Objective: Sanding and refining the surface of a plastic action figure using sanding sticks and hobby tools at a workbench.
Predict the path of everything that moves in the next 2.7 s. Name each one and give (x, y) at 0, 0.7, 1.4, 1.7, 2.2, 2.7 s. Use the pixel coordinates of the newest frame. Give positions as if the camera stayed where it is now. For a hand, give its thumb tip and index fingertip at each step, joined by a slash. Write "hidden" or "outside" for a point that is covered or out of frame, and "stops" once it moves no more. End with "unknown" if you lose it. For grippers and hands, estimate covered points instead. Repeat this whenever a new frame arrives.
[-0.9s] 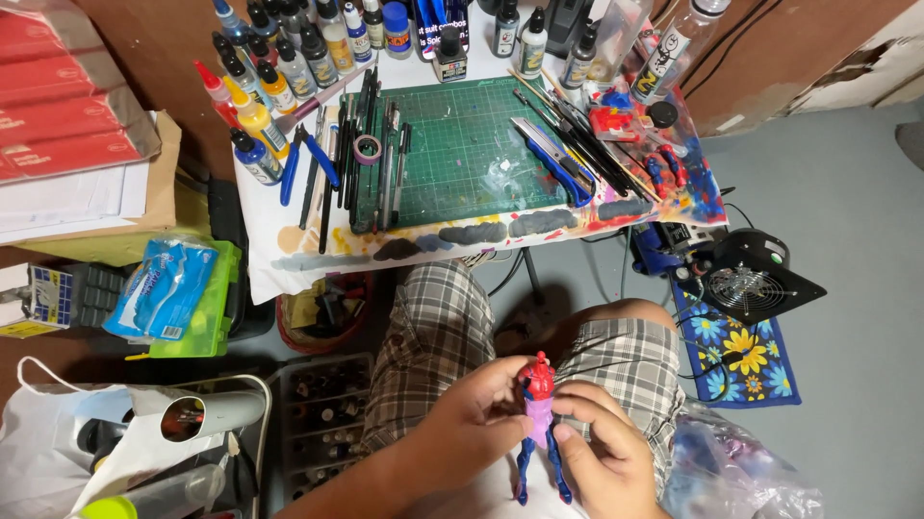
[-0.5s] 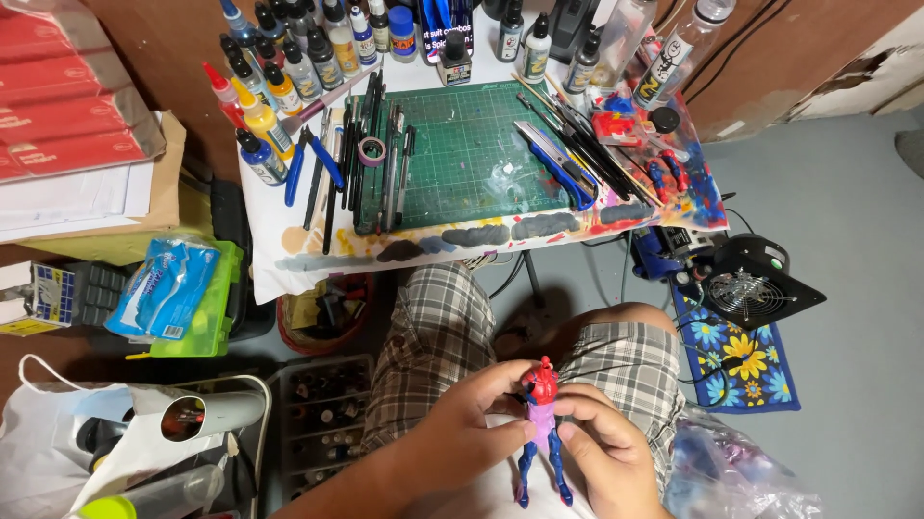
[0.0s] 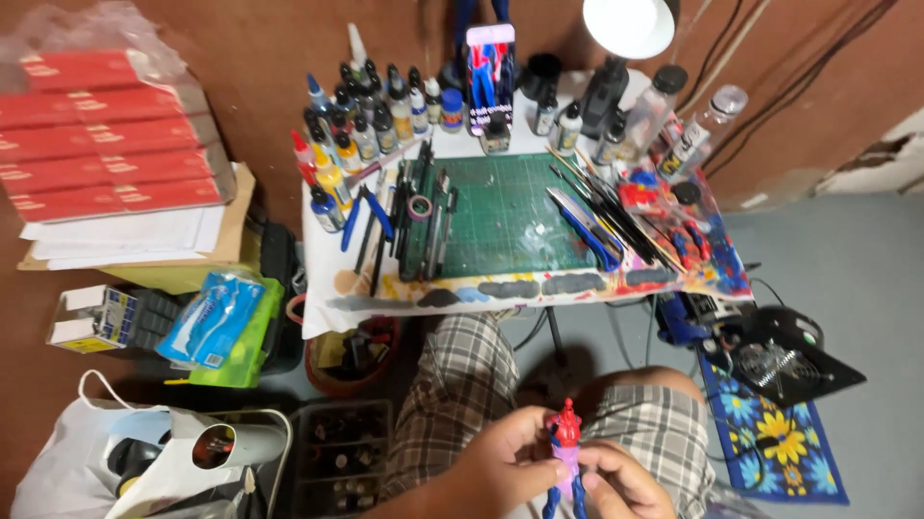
small red and blue action figure with pink-taped torso: (566, 458) (491, 279) (472, 236) stops
small roll of pink masking tape: (420, 208) (420, 208) (420, 208) (418, 201) (501, 336) (518, 362)
left hand: (563, 465)/(575, 437) (496, 272)/(496, 260) (393, 226)/(417, 211) (395, 223)/(419, 217) (476, 347)/(489, 344) (514, 367)/(516, 367)
right hand: (588, 478)/(572, 454) (503, 345)/(509, 346) (490, 271)/(498, 281) (490, 250)/(494, 253) (498, 349)/(505, 325) (528, 376)/(526, 381)

